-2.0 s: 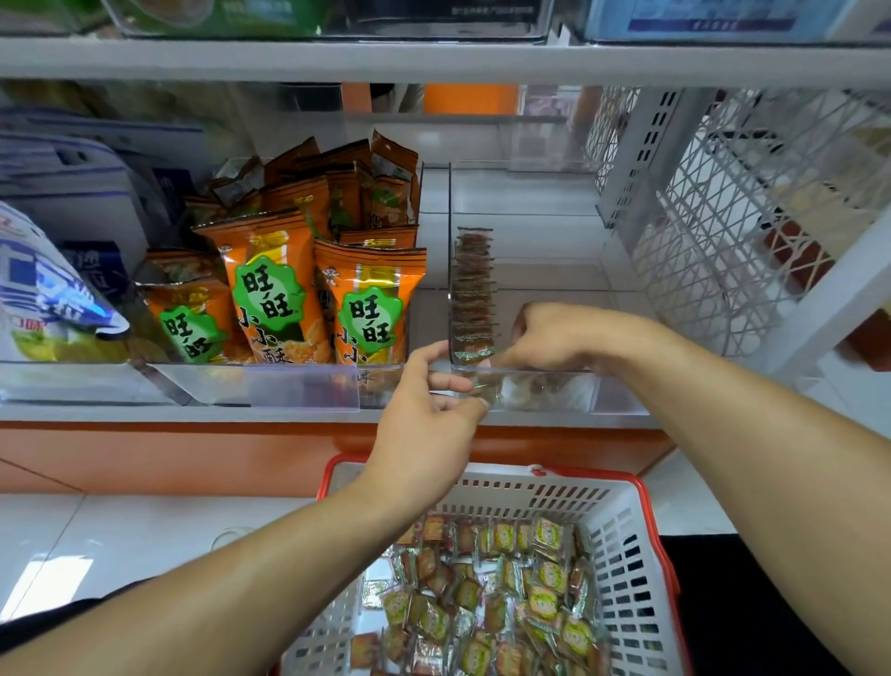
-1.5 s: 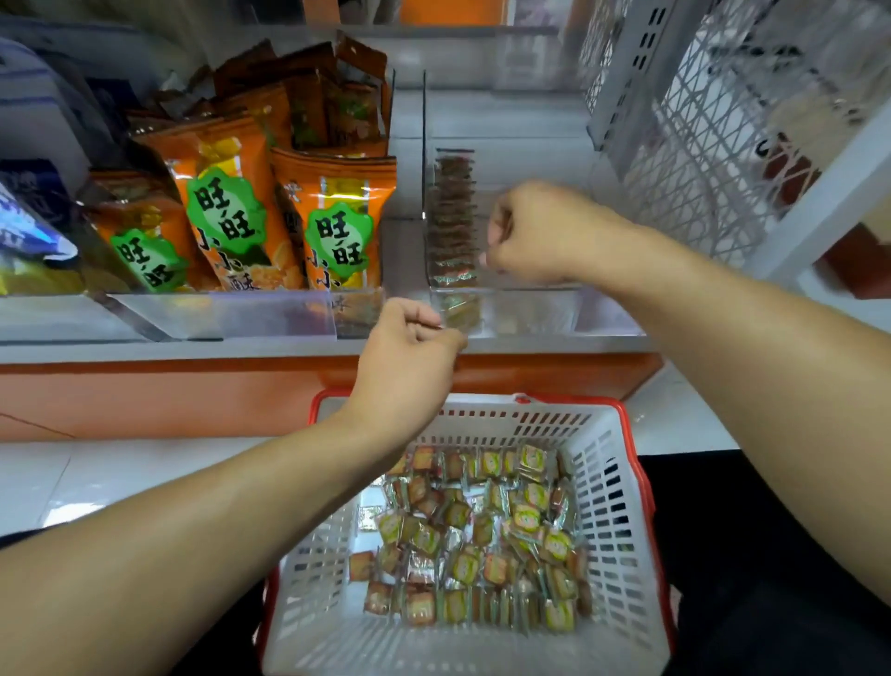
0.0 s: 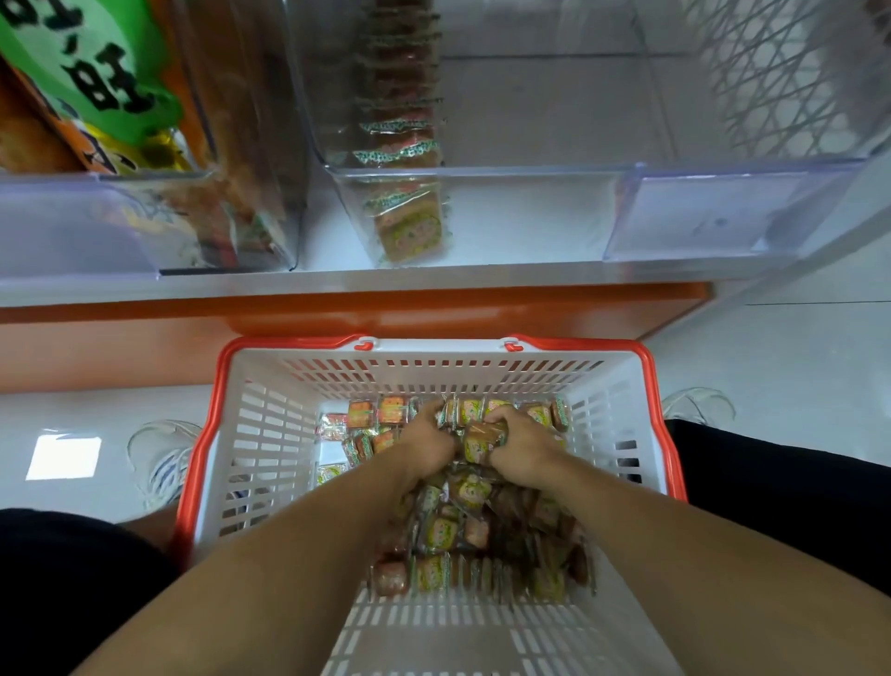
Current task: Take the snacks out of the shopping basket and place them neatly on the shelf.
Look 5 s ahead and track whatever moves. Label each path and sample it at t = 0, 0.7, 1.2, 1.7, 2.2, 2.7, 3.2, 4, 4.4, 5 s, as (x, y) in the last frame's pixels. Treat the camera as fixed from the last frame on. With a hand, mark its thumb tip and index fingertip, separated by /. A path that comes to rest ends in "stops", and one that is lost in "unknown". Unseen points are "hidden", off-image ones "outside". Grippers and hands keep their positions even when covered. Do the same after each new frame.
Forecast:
small wrapped snack: hidden hidden hidden hidden (568, 48) (542, 43) (488, 47) (407, 191) (400, 223) hidden
small stack of wrapped snacks: hidden hidden hidden hidden hidden (419, 109) (306, 60) (474, 354) (458, 297) hidden
bunch of wrapped snacks: (473, 443) (447, 451) (427, 433) (398, 380) (383, 212) (364, 307) (301, 277) (414, 409) (402, 373) (279, 274)
left hand: (455, 441)/(443, 399) (437, 418)/(419, 422) (419, 408)/(463, 411) (372, 171)/(470, 267) unknown
right hand: (484, 458)/(483, 419) (448, 460)/(455, 426) (441, 449)/(439, 417) (385, 510)/(348, 247) (413, 191)/outside (479, 135)/(451, 102) (455, 92)/(451, 52) (417, 178)/(400, 172) (388, 236)/(456, 192) unknown

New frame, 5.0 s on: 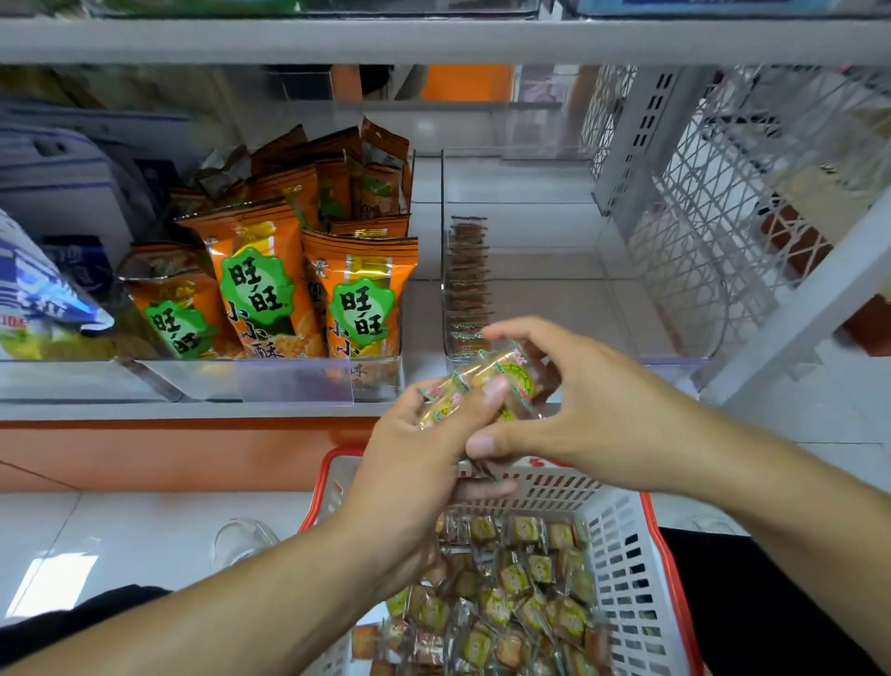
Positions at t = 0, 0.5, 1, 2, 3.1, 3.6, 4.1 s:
small stack of wrapped snacks: (507, 375) (556, 306) (514, 254) (496, 239) stops
bunch of wrapped snacks: (454, 408) (502, 394) (510, 321) (505, 324) (544, 308) (536, 332) (524, 400)
left hand: (504, 388)/(491, 387) (498, 396)/(500, 367) (513, 319)/(502, 294) (512, 321)/(502, 299) (458, 299)/(483, 311) (509, 327)/(517, 342) (513, 318)/(467, 375)
right hand: (473, 461)/(470, 340) (543, 344)/(553, 297) (511, 261)/(514, 244) (493, 214)/(500, 218) (595, 300)/(544, 275) (558, 329)/(523, 302) (529, 422)/(515, 362)

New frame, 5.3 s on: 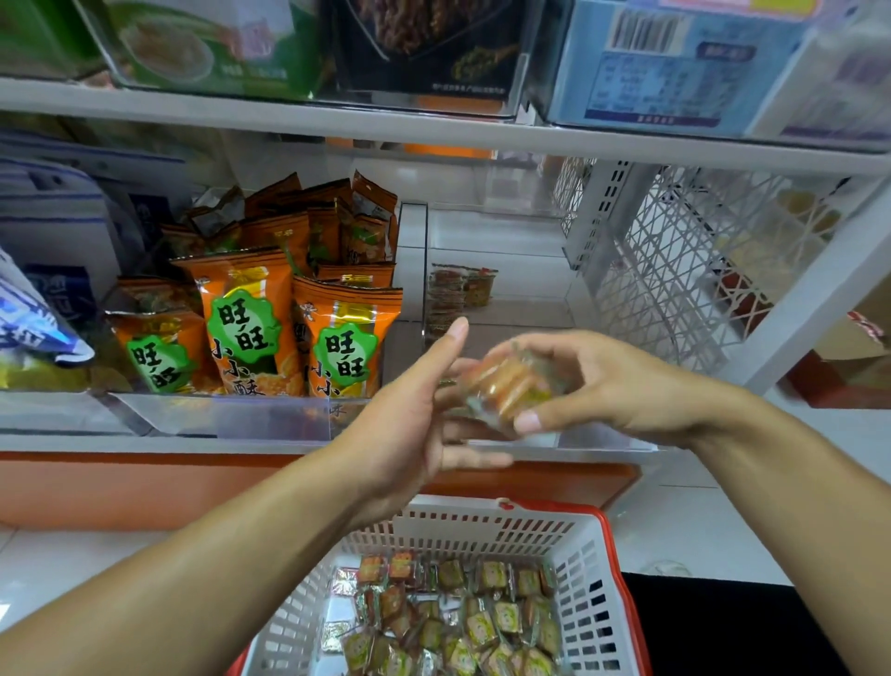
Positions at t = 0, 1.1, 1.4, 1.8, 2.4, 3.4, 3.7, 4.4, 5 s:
bunch of wrapped snacks: (511, 390) (479, 305) stops
small stack of wrapped snacks: hidden hidden hidden hidden hidden (467, 605) (483, 539) (536, 415) (516, 438)
bunch of wrapped snacks: hidden hidden hidden hidden outside (442, 616) (452, 558) (475, 443) (467, 463)
left hand: (471, 326)/(509, 372) (484, 402)/(406, 314) (461, 415)/(435, 376) (410, 625)/(400, 613) outside/(433, 654) (471, 654)/(458, 595) (474, 585)/(483, 543) (490, 473)/(495, 415) (487, 496)/(498, 427)
right hand: (519, 435)/(485, 377) (463, 305)/(506, 272) (515, 272)/(512, 235) (486, 566)/(475, 560) outside/(469, 647) (470, 613)/(431, 602) (479, 562)/(465, 547) (544, 441)/(511, 408) (524, 476)/(492, 441)

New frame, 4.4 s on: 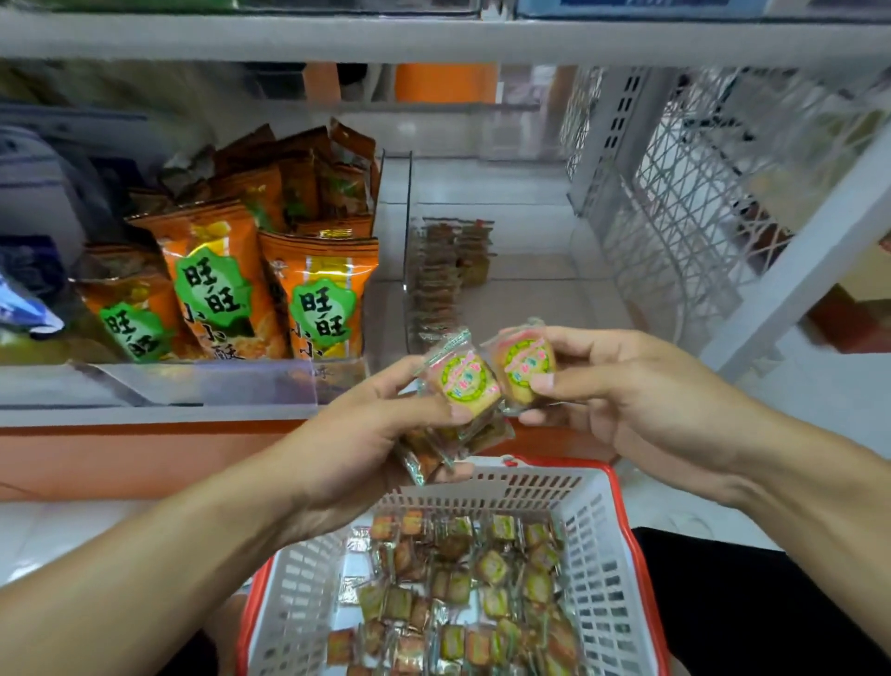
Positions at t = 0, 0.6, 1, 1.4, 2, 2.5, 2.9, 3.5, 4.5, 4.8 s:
small stack of wrapped snacks: (523, 365) (503, 389) (531, 340) (541, 371) (524, 396) (534, 289) (487, 274) (485, 289) (470, 286) (470, 286)
bunch of wrapped snacks: (459, 397) (450, 417) (443, 377) (454, 388) (457, 399) (474, 377) (480, 360) (471, 358) (472, 349) (491, 355)
left hand: (474, 427)/(482, 368) (471, 451)/(483, 380) (462, 392)/(451, 337) (481, 424)/(475, 361) (476, 439)/(488, 370) (484, 380)/(481, 344) (483, 352)/(481, 325) (467, 337)/(472, 318) (470, 362)/(445, 303) (456, 346)/(462, 309)
right hand: (532, 391)/(496, 358) (508, 428)/(478, 395) (538, 373)/(496, 344) (555, 409)/(505, 381) (548, 420)/(498, 400) (543, 325)/(526, 267) (485, 285)/(486, 240) (474, 273)/(514, 235) (543, 297)/(511, 294) (514, 355)/(506, 332)

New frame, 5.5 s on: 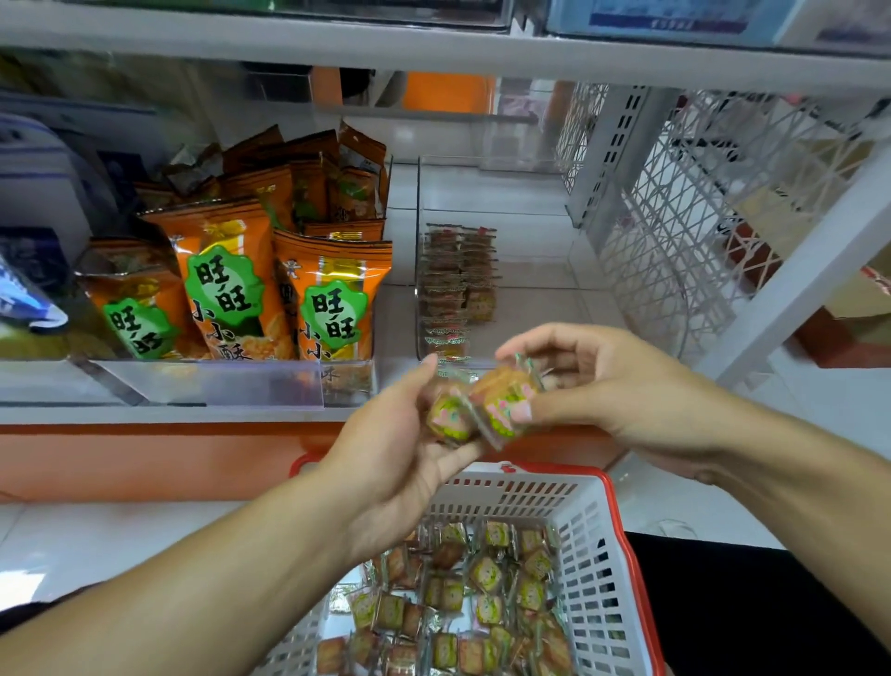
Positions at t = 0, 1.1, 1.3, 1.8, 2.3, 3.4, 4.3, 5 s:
bunch of wrapped snacks: (484, 404) (527, 310) (499, 314) (483, 327) stops
small stack of wrapped snacks: hidden hidden hidden hidden hidden hidden (490, 675) (495, 485)
bunch of wrapped snacks: hidden hidden hidden hidden hidden hidden outside (479, 560)
left hand: (445, 363)/(477, 390) (486, 383)/(469, 308) (484, 390)/(443, 300) (483, 397)/(452, 313) (448, 423)/(422, 381) outside/(454, 664) outside (467, 523)/(484, 522)
right hand: (514, 421)/(496, 368) (519, 332)/(513, 280) (496, 336)/(482, 295) (476, 328)/(486, 270) (493, 288)/(479, 282) outside/(463, 672) outside/(492, 674) (486, 505)/(481, 481)

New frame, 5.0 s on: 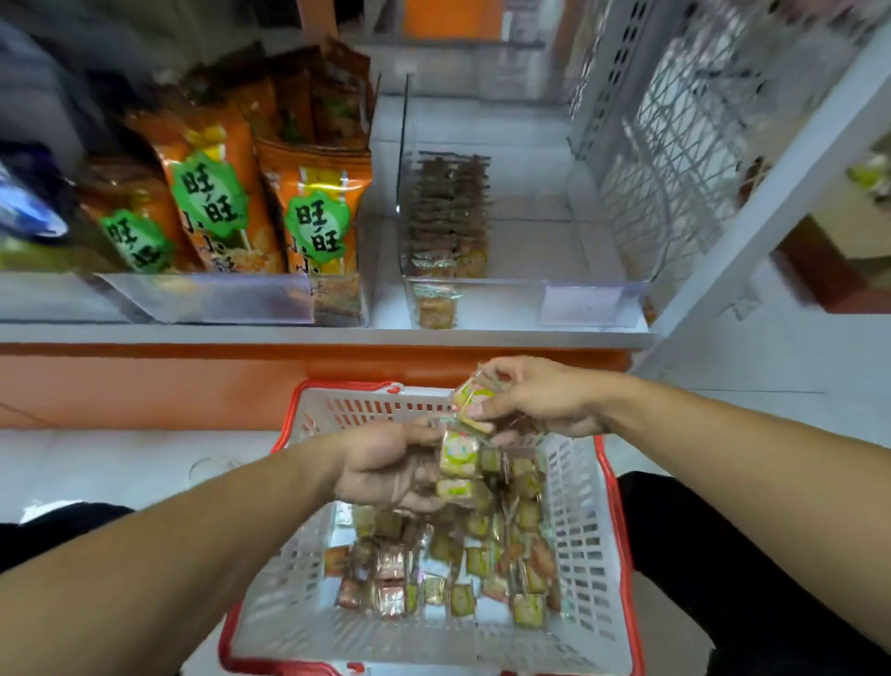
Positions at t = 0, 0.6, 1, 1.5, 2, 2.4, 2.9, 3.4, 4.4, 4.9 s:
small stack of wrapped snacks: (477, 400) (473, 288) (505, 269) (503, 272) (492, 283) (523, 230) (484, 269) (477, 280) (472, 270) (469, 263)
bunch of wrapped snacks: (462, 467) (461, 362) (476, 350) (465, 347) (462, 354) (454, 335) (453, 322) (451, 327) (454, 344) (468, 372)
small stack of wrapped snacks: hidden hidden (439, 293) (439, 281) (434, 296) (435, 277) (430, 268) (429, 273) (475, 249) (517, 230)
left hand: (451, 434)/(468, 435) (440, 314)/(488, 322) (468, 257)/(490, 284) (460, 270)/(472, 272) (454, 290)/(469, 293) (441, 266)/(450, 275) (437, 257)/(446, 265) (436, 261)/(448, 270) (477, 287)/(451, 239) (485, 318)/(415, 255)
right hand: (469, 417)/(465, 397) (457, 302)/(458, 268) (501, 255)/(475, 269) (504, 251)/(474, 252) (487, 264)/(500, 276) (517, 236)/(503, 208) (480, 283)/(479, 250) (485, 291)/(506, 238) (497, 229)/(472, 246) (506, 246)/(512, 203)

